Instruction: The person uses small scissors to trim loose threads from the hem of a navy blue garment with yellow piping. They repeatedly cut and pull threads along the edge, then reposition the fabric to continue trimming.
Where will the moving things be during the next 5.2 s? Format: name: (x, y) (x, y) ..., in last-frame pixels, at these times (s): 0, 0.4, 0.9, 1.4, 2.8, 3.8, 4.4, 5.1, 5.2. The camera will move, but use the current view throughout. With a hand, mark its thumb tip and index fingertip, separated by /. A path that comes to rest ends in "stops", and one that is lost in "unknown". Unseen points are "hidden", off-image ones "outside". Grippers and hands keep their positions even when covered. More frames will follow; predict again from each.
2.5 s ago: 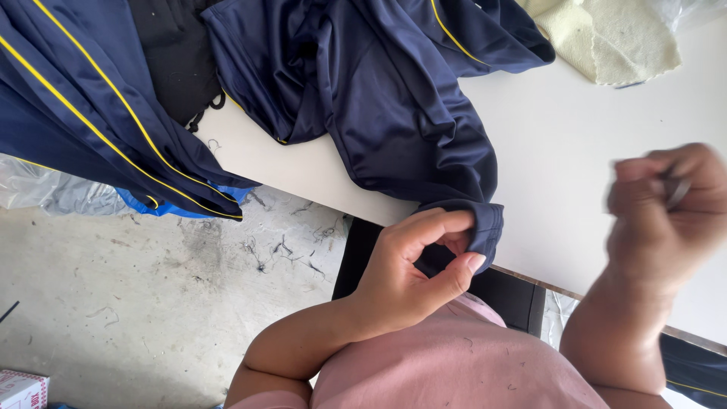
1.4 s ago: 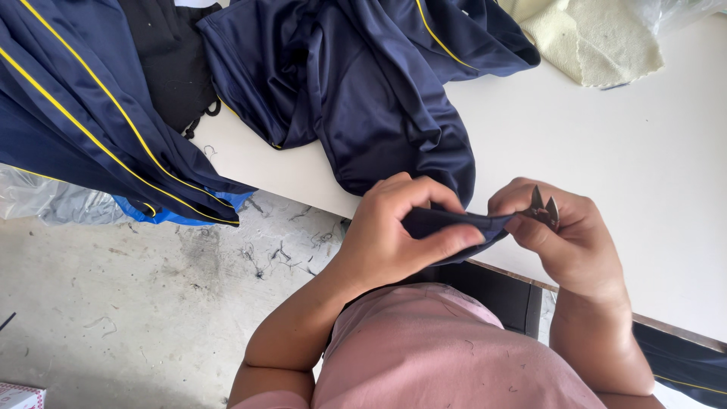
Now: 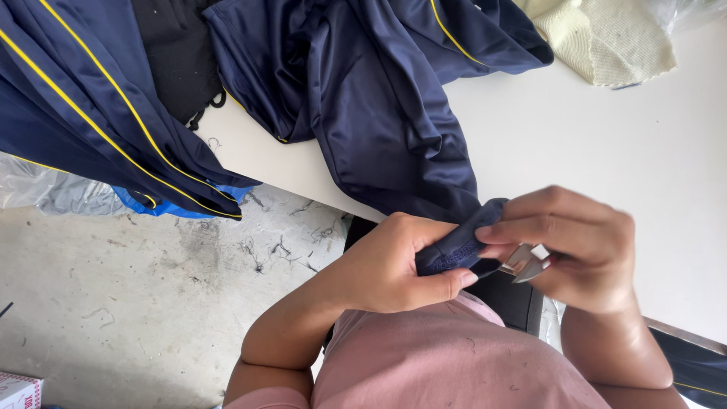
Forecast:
small thread scissors: (529, 266) (572, 209) (550, 227) (525, 240) (517, 254) (515, 256) (521, 250) (515, 259) (516, 259)
left hand: (463, 284)/(470, 268) (471, 262)/(482, 248) (468, 277)/(478, 270) (470, 286)/(489, 267) (473, 295)/(495, 275) (462, 278)/(493, 278) (464, 267)/(491, 278) (470, 269)/(490, 284) (470, 269)/(490, 284)
right hand: (499, 247)/(501, 233) (526, 208)/(537, 211) (529, 245)/(537, 208) (523, 255)/(531, 221) (511, 265)/(522, 239) (511, 265)/(521, 239) (518, 268)/(536, 226) (517, 272)/(536, 239) (518, 270)/(538, 239)

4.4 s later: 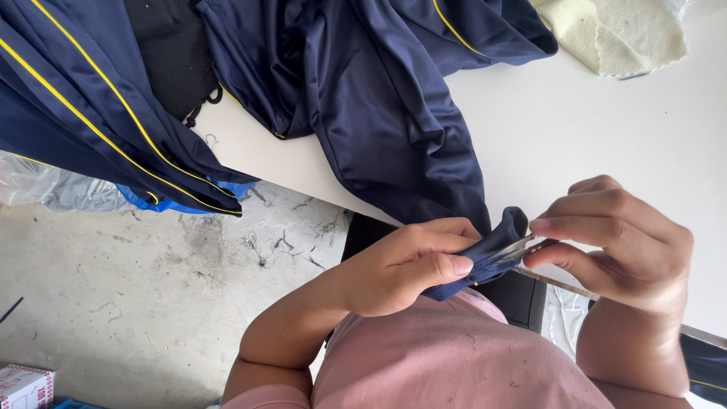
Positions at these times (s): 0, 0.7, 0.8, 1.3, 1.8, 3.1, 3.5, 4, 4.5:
small thread scissors: (523, 248) (517, 257) (518, 257) (520, 255) (505, 266) (574, 281) (699, 223) (620, 265) (628, 258)
clump of navy thread: hidden hidden hidden hidden hidden hidden (660, 142) (676, 145) (676, 145)
left hand: (465, 265)/(492, 276) (471, 267)/(491, 282) (470, 267)/(491, 282) (470, 265)/(491, 283) (475, 265)/(489, 287) (466, 241)/(495, 254) (456, 234)/(488, 244) (479, 250)/(511, 240) (483, 263)/(512, 244)
right hand: (520, 266)/(538, 223) (519, 270)/(538, 236) (520, 268)/(541, 236) (521, 270)/(542, 237) (511, 282)/(526, 248) (527, 239)/(539, 229) (633, 197)/(649, 175) (555, 222)/(570, 223) (567, 237)/(590, 176)

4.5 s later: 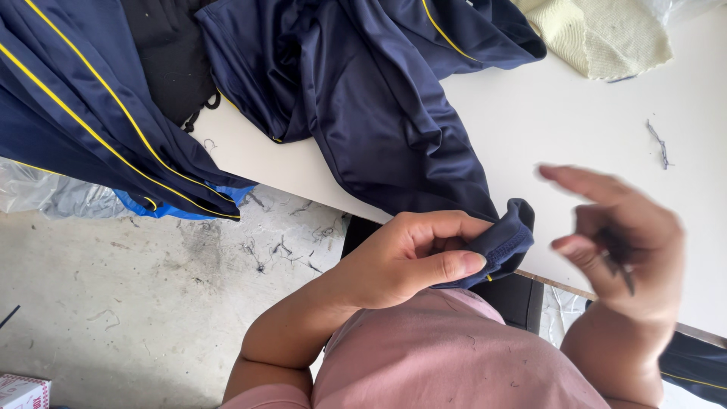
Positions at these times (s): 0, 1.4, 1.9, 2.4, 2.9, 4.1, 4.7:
small thread scissors: (617, 256) (626, 242) (542, 267) (531, 254) (518, 246) (548, 238) (623, 251)
left hand: (476, 262)/(504, 243) (471, 269)/(491, 249) (473, 260)/(491, 245) (471, 258)/(484, 246) (482, 265)/(493, 249) (479, 269)/(492, 245) (466, 245)/(473, 252)
right hand: (557, 236)/(579, 176) (572, 215)/(588, 213) (535, 277)/(537, 257) (514, 265)/(530, 252) (505, 253)/(527, 242) (532, 237)/(552, 230) (577, 209)/(581, 215)

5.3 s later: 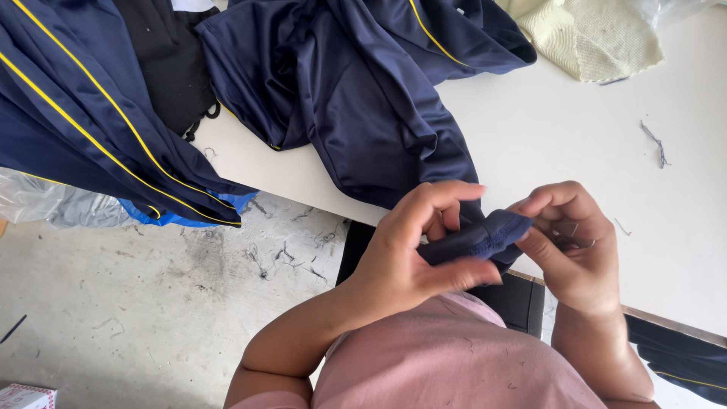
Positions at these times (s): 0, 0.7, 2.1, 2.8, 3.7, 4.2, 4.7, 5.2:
navy track pants with yellow piping: (369, 97) (370, 97) (373, 98) (372, 98) (338, 72) (328, 73) (418, 103) (412, 96)
small thread scissors: (565, 233) (539, 239) (524, 250) (529, 240) (583, 211) (567, 215) (537, 205) (588, 143)
left hand: (483, 271)/(478, 204) (471, 258)/(480, 223) (473, 247)/(475, 228) (472, 245)/(472, 228) (179, 131)/(96, 92) (383, 106)/(385, 65) (346, 138)/(318, 112) (277, 104)/(274, 105)
right hand: (520, 228)/(528, 205) (515, 243)/(541, 215) (502, 257)/(525, 225) (518, 240)/(535, 221) (552, 214)/(563, 243) (540, 213)/(527, 223) (495, 220)/(510, 185) (555, 145)/(558, 146)

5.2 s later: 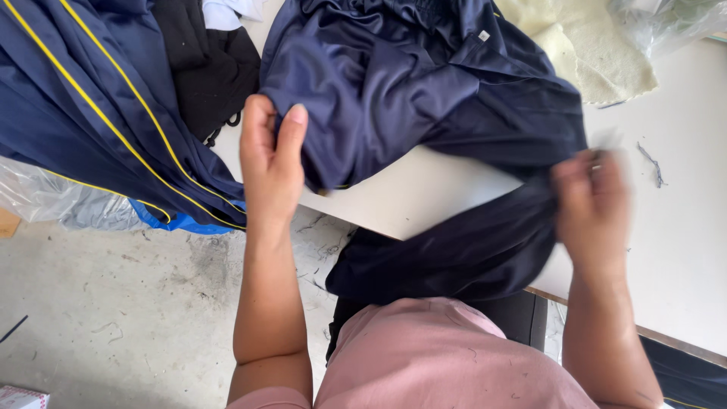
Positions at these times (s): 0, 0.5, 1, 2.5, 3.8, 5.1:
navy track pants with yellow piping: (432, 114) (453, 139) stops
small thread scissors: (596, 167) (539, 197) (577, 189) (599, 194) (539, 258) (540, 260)
left hand: (303, 114)/(300, 115) (461, 199)/(463, 165) (416, 219)/(399, 166) (419, 210)/(410, 231) (484, 251)/(500, 243) (474, 237)/(490, 239)
right hand: (565, 167)/(567, 168) (497, 206)/(531, 199) (539, 196)/(556, 204) (545, 191)/(567, 201) (519, 266)/(548, 245) (520, 260)/(548, 250)

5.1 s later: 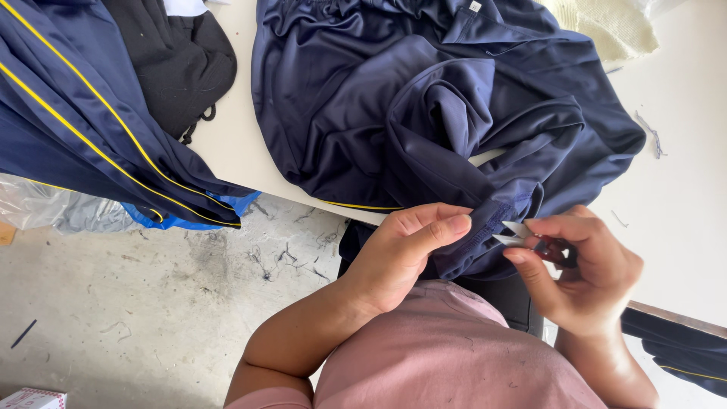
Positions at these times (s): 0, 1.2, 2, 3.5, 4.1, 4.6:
small thread scissors: (532, 240) (541, 240) (660, 213) (534, 231) (514, 246) (503, 250)
left hand: (461, 222)/(479, 222) (459, 221)/(479, 221) (442, 215)/(454, 206) (462, 241)/(472, 241) (464, 246)/(473, 250) (467, 250)/(474, 250)
right hand: (511, 241)/(540, 229) (519, 237)/(548, 228) (606, 194)/(606, 202) (516, 244)/(534, 208) (505, 263)/(513, 222) (493, 264)/(511, 225)

